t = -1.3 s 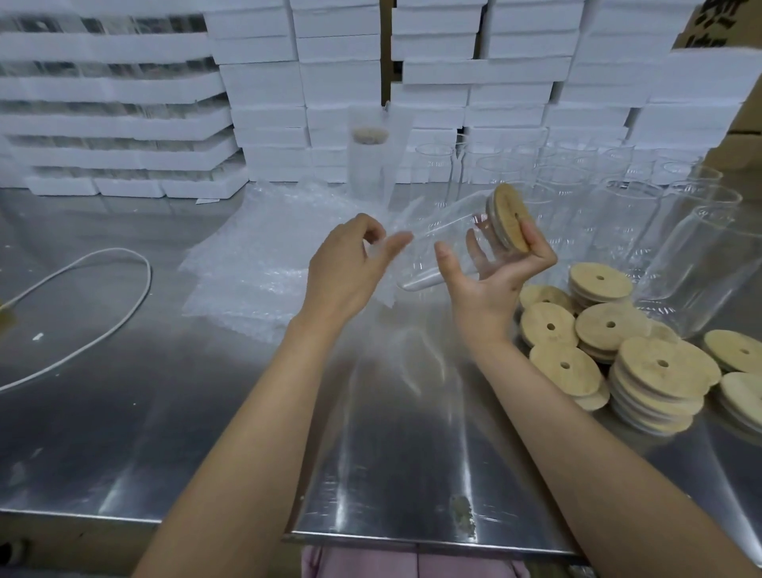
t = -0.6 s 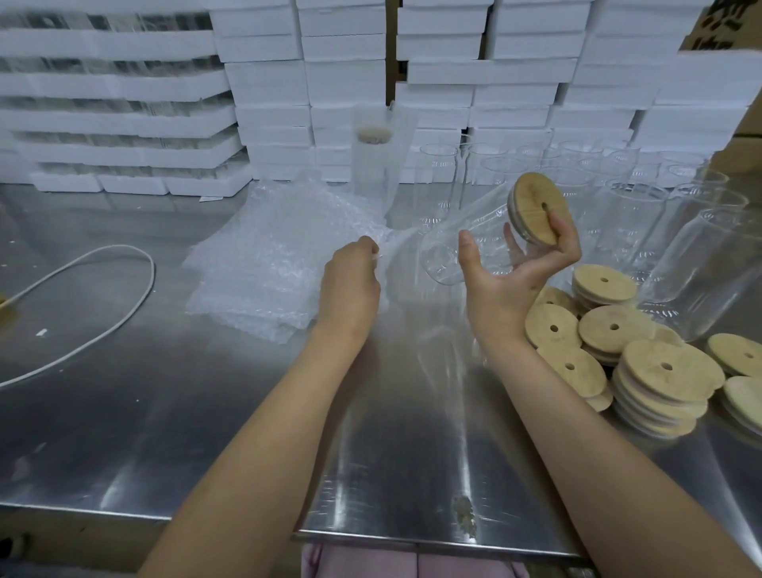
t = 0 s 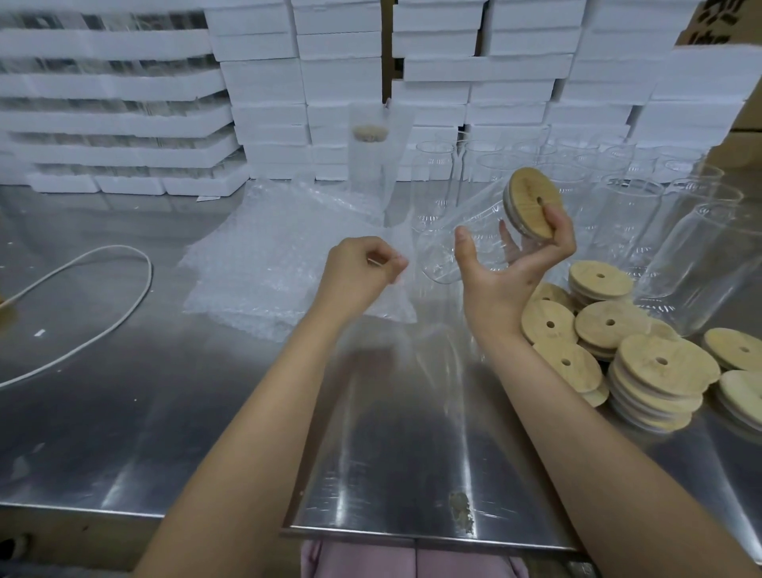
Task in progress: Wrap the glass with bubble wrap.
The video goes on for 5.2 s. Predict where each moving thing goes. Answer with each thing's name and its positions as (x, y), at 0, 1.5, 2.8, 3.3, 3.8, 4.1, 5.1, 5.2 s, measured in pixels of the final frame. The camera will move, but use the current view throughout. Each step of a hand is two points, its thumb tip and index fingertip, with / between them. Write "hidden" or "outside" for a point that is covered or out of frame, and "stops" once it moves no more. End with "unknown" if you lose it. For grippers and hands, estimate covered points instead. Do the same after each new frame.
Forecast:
clear glass with wooden lid: (483, 229) (490, 233) (467, 230) (449, 243) (445, 245) (458, 234) (448, 235) (437, 235)
bubble wrap bag: (333, 250) (351, 252) (346, 256) (340, 258) (339, 245) (337, 256) (354, 232) (364, 233)
left hand: (401, 259)/(398, 266) (419, 302)/(397, 297) (393, 294)/(397, 303) (393, 306)/(400, 306) (378, 246)/(389, 248) (375, 275)/(384, 279) (406, 280)/(404, 202) (411, 268)/(405, 201)
right hand: (461, 228)/(539, 208) (450, 240)/(520, 213) (448, 236)/(523, 217) (434, 248)/(506, 225) (425, 250)/(502, 231) (434, 240)/(513, 229) (434, 238)/(509, 234) (428, 240)/(502, 239)

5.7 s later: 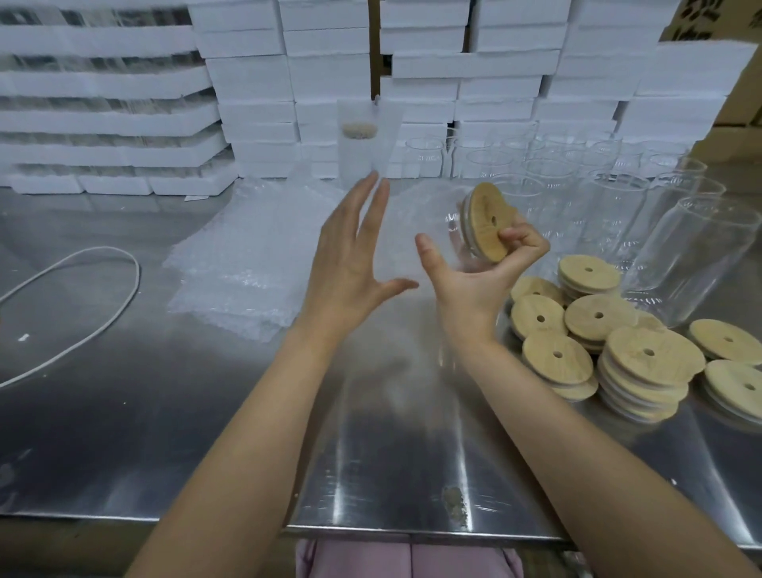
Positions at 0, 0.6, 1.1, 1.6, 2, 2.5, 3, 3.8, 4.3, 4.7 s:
clear glass with wooden lid: (435, 226) (403, 258) (391, 268) (424, 251) (422, 255) (426, 256) (422, 255) (441, 245) (416, 256) (414, 265)
bubble wrap bag: (399, 229) (379, 251) (388, 268) (426, 245) (425, 247) (425, 250) (422, 243) (444, 228) (416, 244) (419, 254)
bubble wrap bag: hidden (280, 242) (280, 242) (321, 251) (268, 186) (264, 237) stops
left hand: (420, 277)/(380, 182) (429, 253)/(420, 212) (377, 188)/(351, 169) (305, 244)/(296, 225) (207, 207)/(206, 191) (431, 262)/(394, 199) (442, 291)/(403, 215) (393, 258)/(404, 273) (373, 272)/(377, 290) (355, 216)/(397, 219)
right hand: (420, 235)/(494, 230) (419, 248)/(416, 271) (390, 277)/(407, 223) (413, 252)/(465, 205) (414, 255)/(459, 209) (441, 223)/(462, 202) (451, 213)/(459, 202) (440, 230)/(448, 211) (407, 264)/(420, 219) (490, 207)/(441, 204)

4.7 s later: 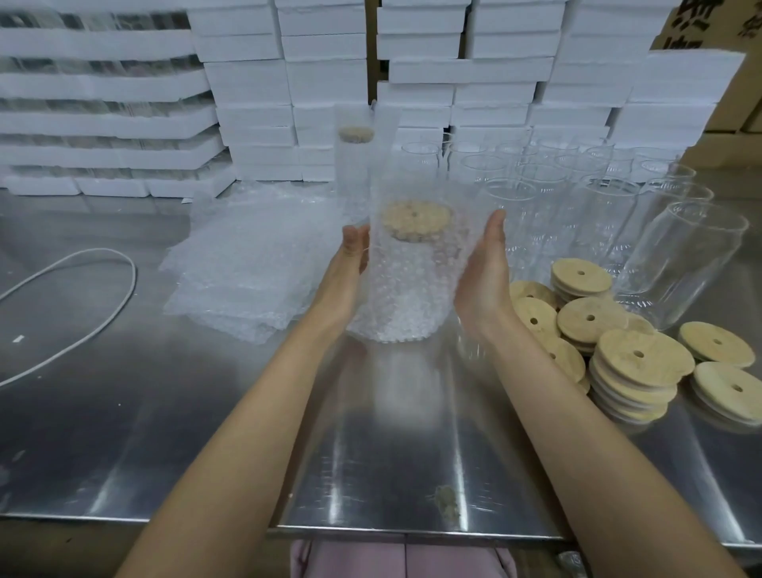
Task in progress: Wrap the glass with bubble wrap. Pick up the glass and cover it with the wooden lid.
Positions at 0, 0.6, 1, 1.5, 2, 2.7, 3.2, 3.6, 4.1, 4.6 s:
clear glass with wooden lid: (408, 267) (409, 267) (318, 165) (364, 171) (362, 178) (368, 181) stops
bubble wrap bag: (413, 256) (417, 254) (313, 147) (367, 162) (363, 170) (369, 175) stops
clear drinking glass: (423, 181) (423, 181) (423, 181) (423, 181) (423, 181) (423, 181) (433, 196) (419, 253) (422, 259) (415, 265)
left hand: (350, 219)/(392, 222) (443, 285)/(379, 212) (347, 144)/(280, 129) (390, 154)/(326, 123) (387, 160)/(338, 146) (419, 182)/(432, 135) (420, 187)/(425, 159) (418, 205)/(410, 228) (400, 245)/(417, 245) (394, 250)/(413, 248)
right hand: (483, 211)/(435, 208) (446, 260)/(425, 261) (427, 257)/(403, 261) (416, 263)/(393, 272) (413, 263)/(389, 276) (412, 261)/(389, 277) (418, 278)/(420, 268) (383, 282)/(442, 235) (396, 279)/(436, 235) (392, 283)/(432, 235)

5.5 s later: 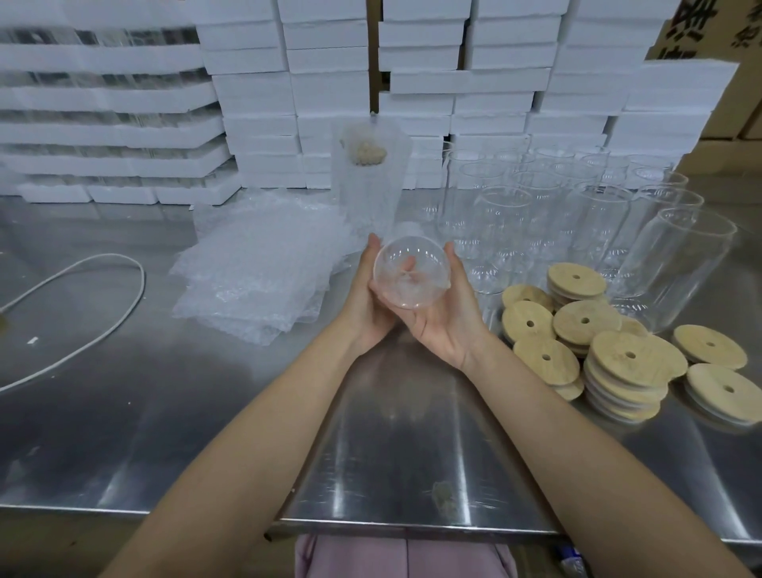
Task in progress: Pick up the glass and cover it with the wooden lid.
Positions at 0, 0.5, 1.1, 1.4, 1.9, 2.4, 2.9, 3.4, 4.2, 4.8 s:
clear drinking glass: (412, 272) (415, 265) (420, 262) (425, 268) (420, 259) (408, 267) (399, 257) (401, 257) (397, 256) (425, 267)
round wooden lid: (527, 322) (527, 322) (527, 322) (527, 322) (527, 322) (527, 322) (519, 313) (475, 286) (458, 229) (438, 211)
left hand: (382, 232)/(424, 250) (399, 249)/(425, 252) (409, 250)/(407, 245) (413, 252)/(424, 262) (391, 243)/(419, 249) (412, 255)/(392, 243) (384, 244)/(408, 250) (388, 244)/(399, 247) (399, 247)/(381, 234) (446, 280)/(412, 236)
right hand: (438, 242)/(384, 258) (442, 239)/(388, 255) (423, 255)/(447, 224) (461, 229)/(472, 207) (460, 245)/(418, 240) (429, 245)/(433, 223) (501, 311)/(497, 287) (457, 273)/(459, 252) (458, 241)/(474, 207) (454, 226)/(440, 203)

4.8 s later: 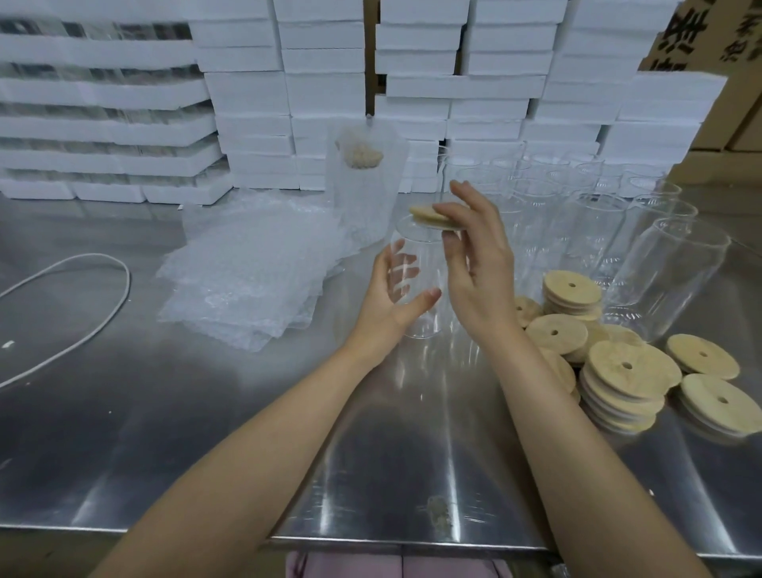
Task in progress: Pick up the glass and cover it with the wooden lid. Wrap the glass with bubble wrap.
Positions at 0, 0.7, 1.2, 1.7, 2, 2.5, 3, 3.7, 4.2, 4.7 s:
bubble wrap bag: (256, 251) (256, 251) (267, 243) (320, 214) (343, 244) (344, 259) (344, 260) (341, 263) (343, 265) (354, 277)
clear drinking glass: (421, 274) (418, 270) (414, 273) (415, 272) (424, 274) (443, 252) (451, 248) (434, 249) (421, 245) (409, 269)
round wooden lid: (436, 217) (420, 222) (419, 219) (420, 219) (431, 219) (463, 196) (475, 194) (472, 209) (479, 218) (453, 232)
left hand: (443, 287)/(408, 242) (412, 287)/(404, 244) (299, 253)/(278, 250) (324, 217)/(325, 223) (378, 272)/(378, 251) (382, 316)/(370, 307) (363, 301)/(367, 314) (372, 311)/(379, 314) (383, 306)/(378, 320) (355, 296)/(365, 302)
right hand: (452, 232)/(437, 209) (408, 253)/(415, 221) (398, 281)/(428, 219) (397, 281)/(429, 222) (404, 278)/(439, 221) (415, 262)/(465, 207) (424, 256)/(473, 203) (410, 266)/(462, 232) (410, 262)/(469, 244) (398, 277)/(463, 240)

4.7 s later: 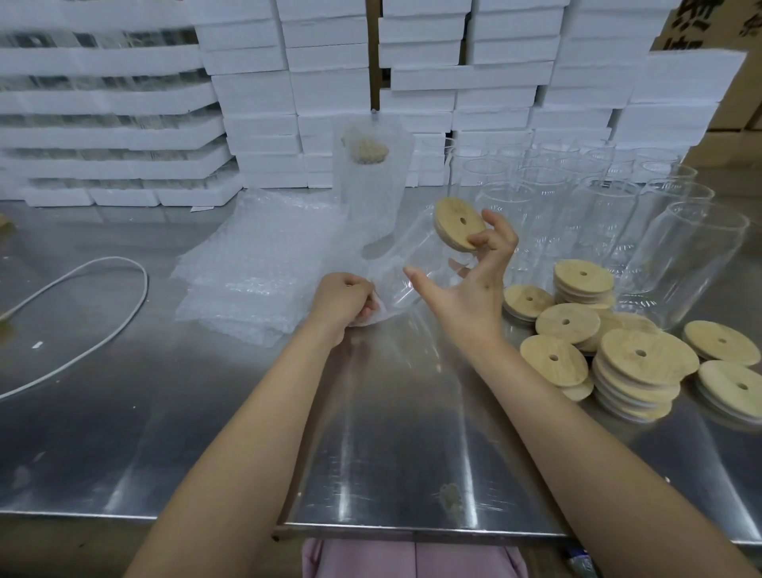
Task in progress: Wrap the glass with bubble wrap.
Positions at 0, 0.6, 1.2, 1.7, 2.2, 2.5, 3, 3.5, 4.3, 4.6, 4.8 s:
bubble wrap bag: (363, 272) (375, 258) (385, 254) (409, 247) (401, 238) (402, 230) (405, 257) (412, 251) (432, 242) (406, 256) (407, 258)
clear drinking glass: (417, 262) (435, 240) (415, 254) (421, 252) (404, 241) (400, 241) (403, 267) (406, 265) (429, 260) (412, 271) (410, 272)
round wooden lid: (460, 223) (490, 208) (454, 247) (468, 253) (413, 215) (406, 215) (401, 204) (408, 219) (447, 205) (415, 219) (413, 221)
left hand: (364, 291)/(375, 296) (389, 297)/(395, 230) (448, 285)/(416, 211) (415, 285)/(393, 210) (431, 269)/(359, 197) (427, 267)/(362, 201) (385, 240)/(392, 239) (366, 239)/(385, 243) (380, 278)/(386, 298) (370, 284)/(373, 287) (371, 271)/(375, 282)
right hand: (406, 270)/(470, 231) (427, 246)/(497, 227) (425, 260)/(468, 247) (451, 250)/(469, 223) (410, 265)/(450, 215) (435, 242)/(449, 240) (419, 246)/(412, 248) (446, 237)/(441, 239) (428, 248)/(446, 220) (409, 270)/(425, 227) (406, 273)/(424, 227)

